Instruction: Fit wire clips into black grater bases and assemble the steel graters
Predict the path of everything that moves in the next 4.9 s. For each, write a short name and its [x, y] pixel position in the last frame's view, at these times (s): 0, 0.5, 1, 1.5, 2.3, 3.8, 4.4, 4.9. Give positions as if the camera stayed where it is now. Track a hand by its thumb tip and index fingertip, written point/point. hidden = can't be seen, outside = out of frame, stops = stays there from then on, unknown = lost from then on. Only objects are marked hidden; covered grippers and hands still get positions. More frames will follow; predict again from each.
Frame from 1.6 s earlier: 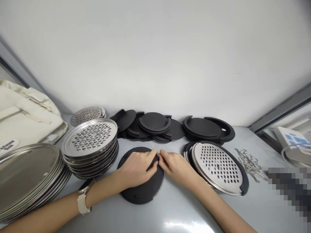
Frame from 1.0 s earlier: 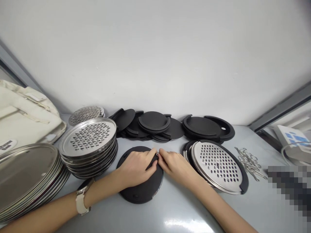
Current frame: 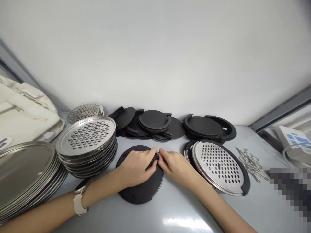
right hand: [160, 156]/[164, 162] [160, 156]/[164, 162] [162, 158]/[163, 162] [161, 157]/[164, 162] [160, 156]/[164, 162] [161, 157]/[164, 162] [164, 162]/[165, 167] [161, 156]/[162, 160]

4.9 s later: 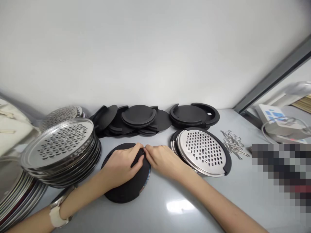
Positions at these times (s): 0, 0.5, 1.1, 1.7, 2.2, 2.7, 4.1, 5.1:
small metal wire clip: [144, 149] [142, 149] [142, 148] [139, 147] [139, 149] [142, 156] [144, 161] [145, 162]
round black grater base: [126, 173] [124, 173] [122, 172] [121, 174] [120, 175] [118, 179] [119, 183] [120, 183]
left hand: [141, 156]/[142, 151] [140, 156]/[142, 151] [139, 156]/[141, 151] [137, 157]/[139, 148] [137, 158]/[137, 152] [138, 168]/[138, 161] [139, 172]/[138, 167] [140, 174]/[139, 169]
right hand: [146, 152]/[148, 155] [145, 148]/[149, 157] [144, 148]/[149, 159] [141, 147]/[145, 157] [141, 150]/[145, 160] [143, 159]/[145, 168] [145, 162]/[146, 169] [147, 166]/[150, 176]

